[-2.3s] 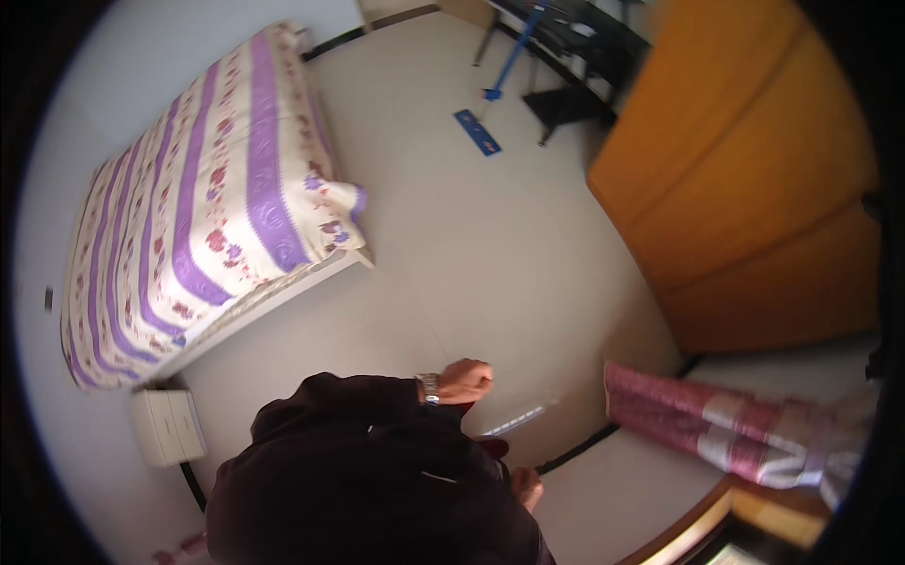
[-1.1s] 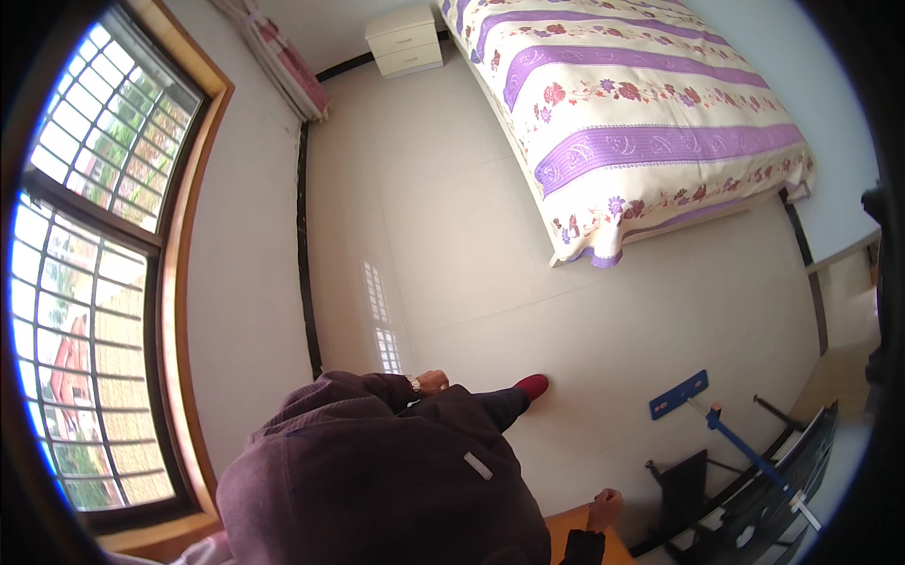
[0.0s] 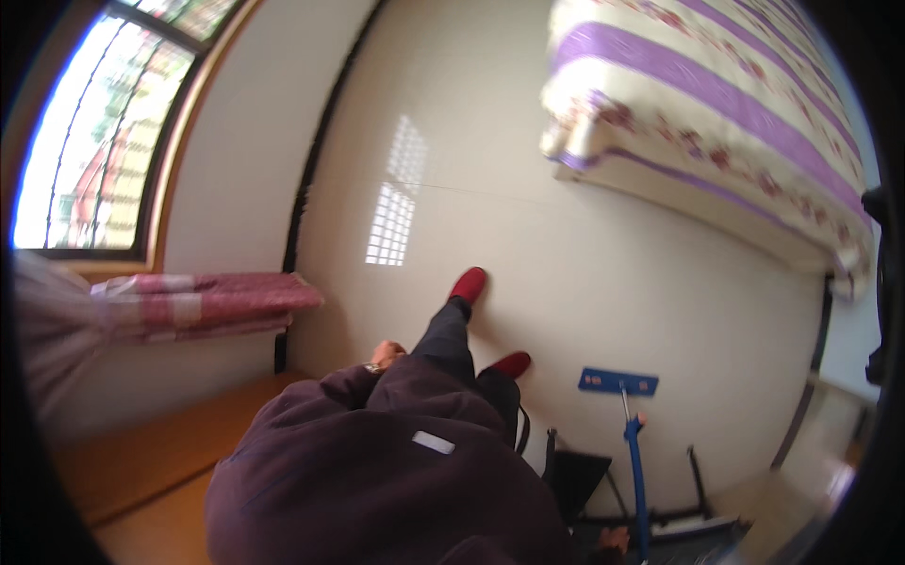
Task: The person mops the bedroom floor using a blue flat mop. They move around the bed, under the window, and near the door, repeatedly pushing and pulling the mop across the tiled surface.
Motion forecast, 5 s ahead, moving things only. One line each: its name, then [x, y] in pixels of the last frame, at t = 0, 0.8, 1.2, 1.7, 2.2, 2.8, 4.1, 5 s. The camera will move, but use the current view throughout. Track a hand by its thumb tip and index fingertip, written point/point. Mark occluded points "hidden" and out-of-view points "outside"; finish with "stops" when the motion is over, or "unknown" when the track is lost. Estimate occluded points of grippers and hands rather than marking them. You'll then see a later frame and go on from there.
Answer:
blue flat mop: [639, 487] [663, 506] [661, 516] [634, 494] [516, 321] [459, 129] outside outside
left hand: [404, 356]/[403, 354] [391, 342]/[387, 341] [391, 345]/[387, 344] [407, 355]/[407, 354] [388, 316]/[393, 319] [325, 265]/[331, 270] [462, 17]/[462, 28] outside
right hand: [606, 530]/[623, 524] [634, 554]/[646, 554] outside [598, 558]/[601, 559] [577, 467]/[581, 476] [483, 180]/[490, 183] [464, 6]/[480, 16] outside

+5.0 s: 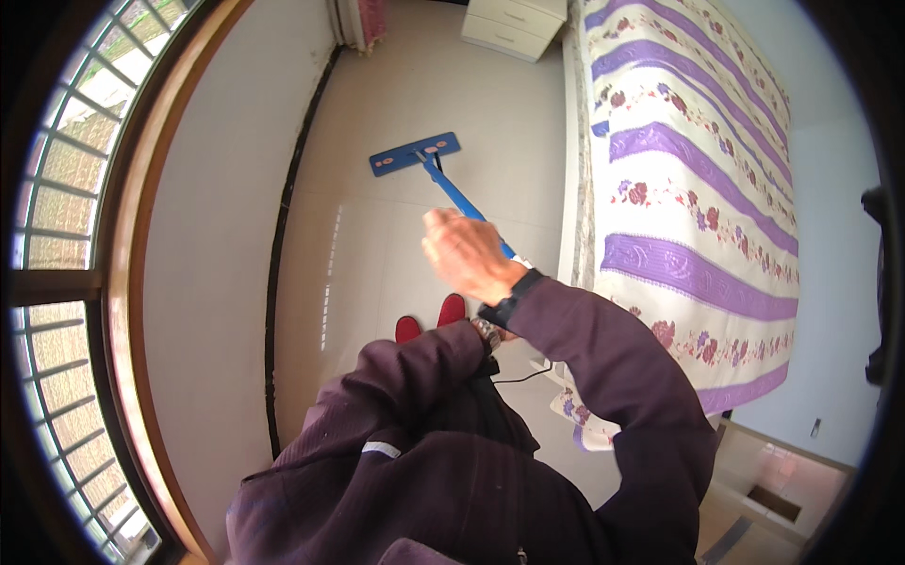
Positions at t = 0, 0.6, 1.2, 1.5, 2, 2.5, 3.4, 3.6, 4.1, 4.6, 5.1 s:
blue flat mop: [465, 206] [492, 181] [457, 192] [443, 198] [428, 202] [448, 220] [456, 76] [445, 54] [406, 5] [400, 17] [433, 146]
left hand: [551, 291]/[560, 296] [563, 230]/[561, 235] [543, 226]/[530, 224] [564, 346]/[573, 343] [495, 312]/[498, 301] [436, 285]/[427, 290] [364, 232]/[364, 238] [355, 214]/[356, 221] [302, 175]/[302, 185] [297, 179]/[298, 189] [325, 229]/[327, 237]
right hand: [435, 240]/[439, 231] [656, 353]/[604, 356] [572, 391]/[552, 386] [537, 366]/[527, 356] [507, 344]/[497, 354] [525, 411]/[527, 415] [516, 226]/[524, 236] [491, 185]/[497, 194] [411, 91]/[416, 95] [412, 92]/[415, 108] [485, 298]/[497, 316]

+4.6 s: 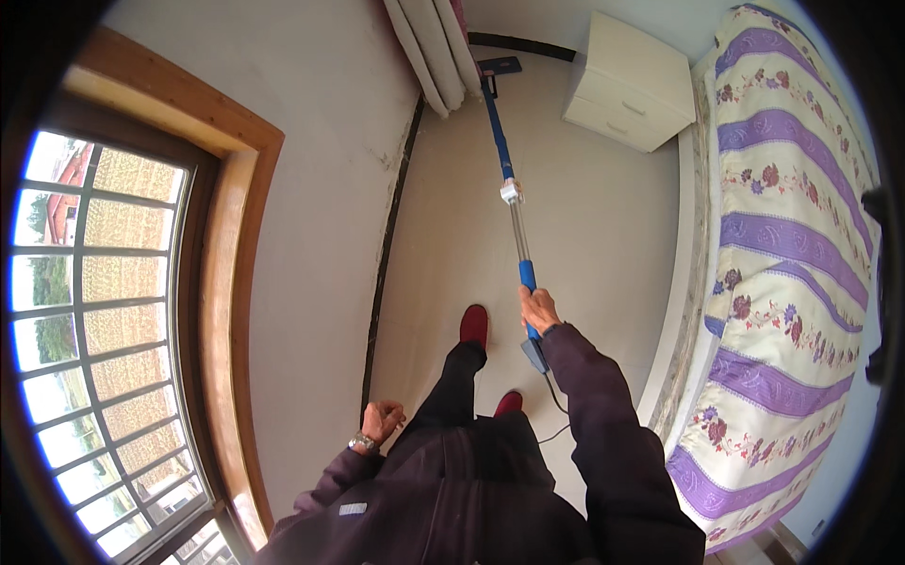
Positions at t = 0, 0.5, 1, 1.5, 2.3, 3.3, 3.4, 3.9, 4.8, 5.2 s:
blue flat mop: [502, 150] [538, 323] [548, 405] [474, 330] [467, 428] [504, 485] [488, 472] [447, 425] [510, 225] [516, 348]
left hand: [399, 409]/[402, 414] [432, 445]/[433, 448] [447, 450]/[448, 453] [385, 474]/[387, 477] [399, 507]/[401, 509] [409, 516]/[411, 515] [397, 512]/[399, 511] [377, 504]/[380, 505] [387, 514]/[390, 517] [388, 487]/[390, 490]
right hand: [522, 289]/[525, 311] [563, 483]/[570, 490] outside [509, 473]/[518, 485] [502, 545]/[514, 545] outside outside [461, 523]/[466, 533] [525, 351]/[529, 365] [525, 497]/[532, 503]

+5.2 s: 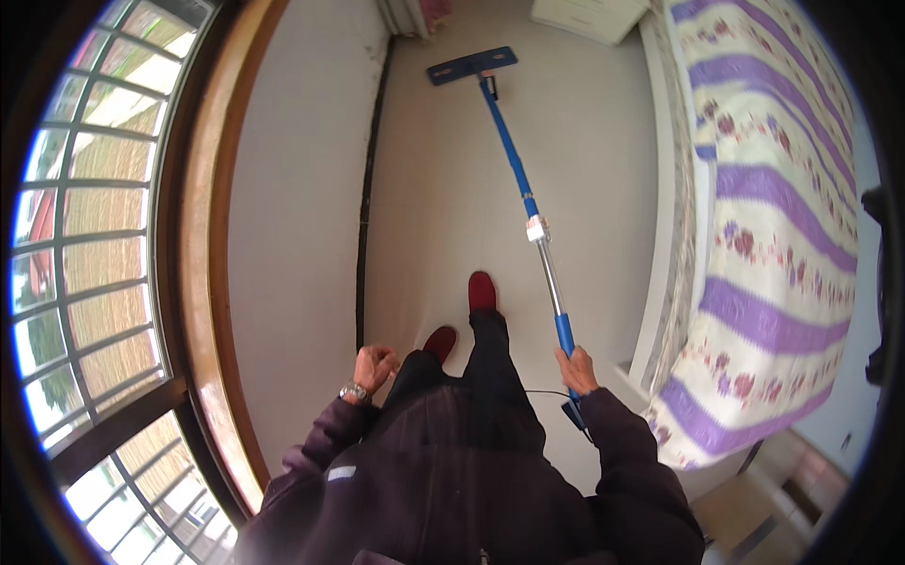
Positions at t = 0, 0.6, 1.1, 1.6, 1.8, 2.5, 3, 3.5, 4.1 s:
blue flat mop: [516, 167] [544, 358] [537, 470] [546, 498] [550, 505] [499, 416] [509, 423] [594, 494] [567, 522]
left hand: [392, 354]/[395, 362] [413, 372]/[414, 372] [457, 417]/[456, 419] [491, 432]/[487, 434] [497, 438]/[488, 440] [420, 427]/[422, 425] [420, 434]/[420, 432] [487, 446]/[485, 445] [533, 407]/[529, 406]
right hand: [558, 350]/[566, 363] [552, 534]/[559, 542] outside outside outside [517, 498]/[521, 504] [547, 496]/[556, 500] outside outside

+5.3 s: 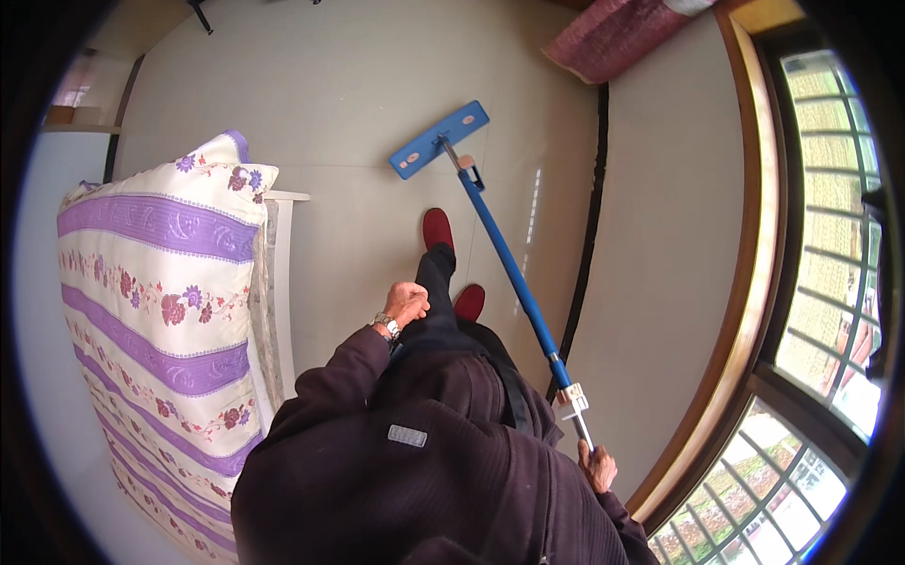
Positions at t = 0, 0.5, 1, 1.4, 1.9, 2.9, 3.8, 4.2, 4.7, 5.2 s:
blue flat mop: [532, 311] [544, 406] [548, 396] [585, 295] [549, 184] [556, 3] outside outside outside outside
left hand: [423, 296]/[426, 298] [450, 293]/[452, 297] [438, 297]/[439, 302] [403, 299]/[406, 302] [383, 291]/[389, 295] [473, 127]/[456, 88] [423, 10]/[421, 1] [311, 32]/[310, 21] outside/[289, 1] unknown
right hand: [582, 446]/[591, 461] [538, 544]/[539, 557] [540, 514]/[541, 529] [605, 415]/[609, 429] [581, 305]/[589, 323] [540, 52]/[539, 61] outside/[463, 14] outside/[415, 19] outside/[421, 11] outside

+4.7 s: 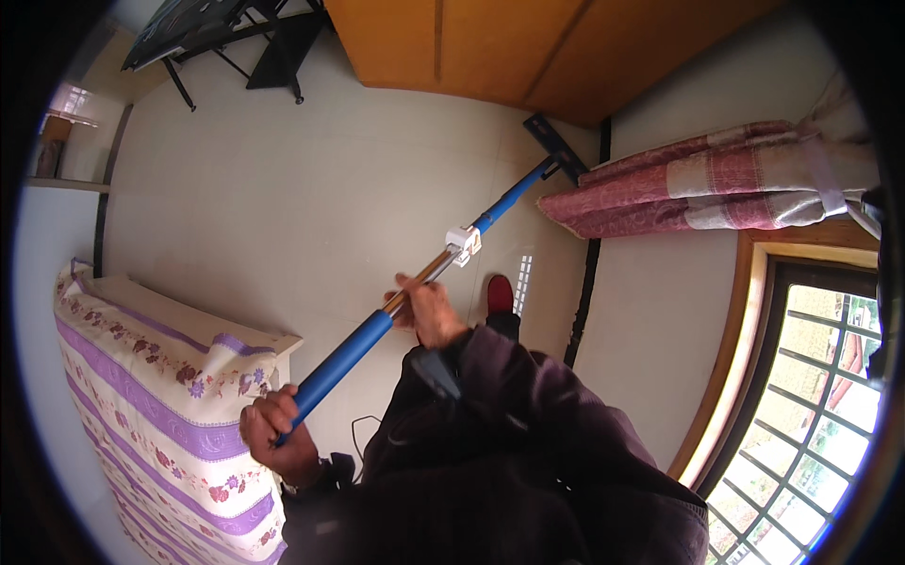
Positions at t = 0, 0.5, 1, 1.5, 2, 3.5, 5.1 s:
blue flat mop: [502, 206] [515, 199] [606, 193] [589, 263] [565, 276] [585, 239] [513, 329]
right hand: [405, 275]/[401, 286] [402, 263]/[392, 283] [525, 238]/[530, 248] [508, 333]/[525, 348] [510, 360]/[524, 370] [544, 313]/[546, 321] [469, 436]/[471, 438]

